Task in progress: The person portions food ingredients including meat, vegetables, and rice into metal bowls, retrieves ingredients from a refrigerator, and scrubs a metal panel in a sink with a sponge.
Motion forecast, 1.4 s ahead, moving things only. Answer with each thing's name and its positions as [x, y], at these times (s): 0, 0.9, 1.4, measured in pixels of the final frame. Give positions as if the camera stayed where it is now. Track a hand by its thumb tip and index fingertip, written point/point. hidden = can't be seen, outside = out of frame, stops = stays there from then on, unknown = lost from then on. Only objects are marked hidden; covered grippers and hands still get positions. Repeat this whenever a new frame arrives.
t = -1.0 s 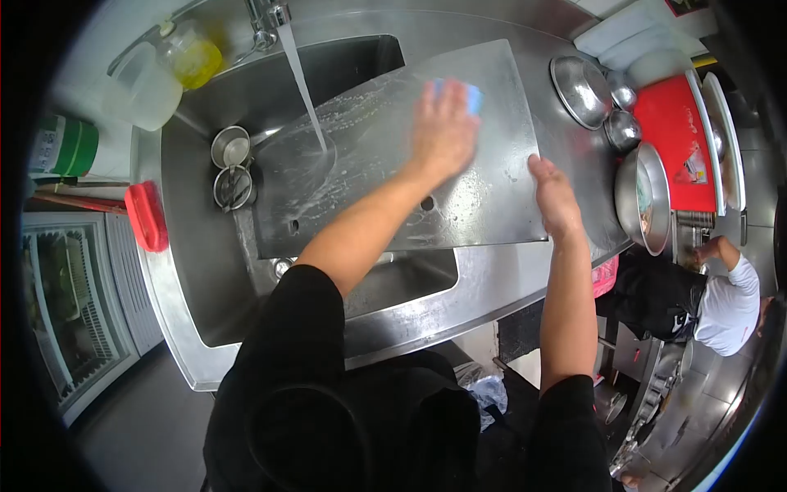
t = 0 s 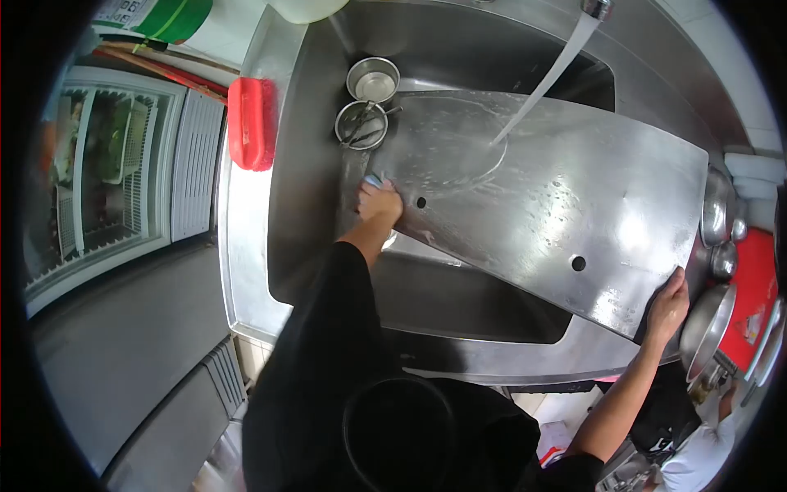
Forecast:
large stainless steel panel: [547, 197] [553, 211] [549, 219]
blue sponge: [374, 183] [391, 188] [404, 222]
left hand: [400, 189]/[376, 186] [406, 187]/[378, 176] [421, 233]/[399, 226]
right hand: [683, 270]/[678, 278] [693, 277]/[689, 286] [698, 278]/[696, 282]

